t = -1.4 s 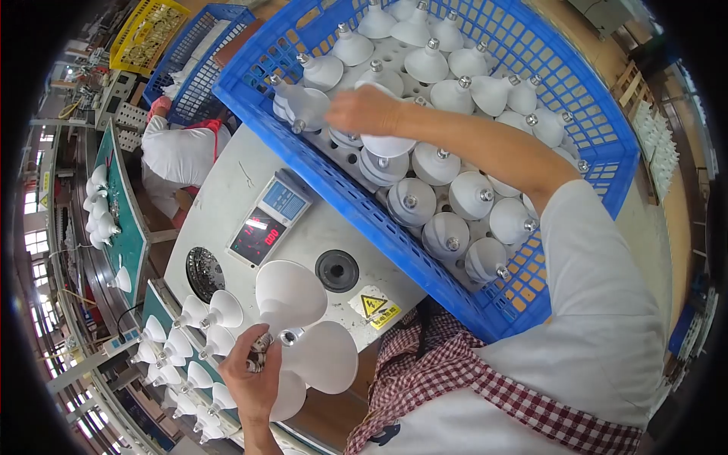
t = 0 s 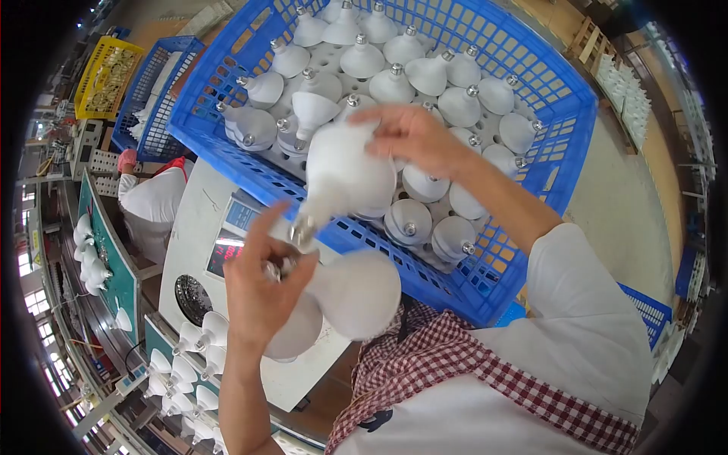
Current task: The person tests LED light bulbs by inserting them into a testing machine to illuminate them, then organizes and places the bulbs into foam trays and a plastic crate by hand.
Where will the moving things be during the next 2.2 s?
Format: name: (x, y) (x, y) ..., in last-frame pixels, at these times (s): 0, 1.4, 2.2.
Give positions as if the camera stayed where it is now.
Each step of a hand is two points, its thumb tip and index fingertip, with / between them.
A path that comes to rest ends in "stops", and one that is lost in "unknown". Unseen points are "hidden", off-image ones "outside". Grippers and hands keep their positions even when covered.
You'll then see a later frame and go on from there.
bunch of white LED bulbs: (330, 300) (271, 71) (242, 120)
left hand: (309, 263)/(298, 228) (240, 37)/(234, 40) (211, 271)/(201, 262)
right hand: (368, 153)/(349, 131) (348, 80)/(352, 68) (296, 103)/(296, 96)

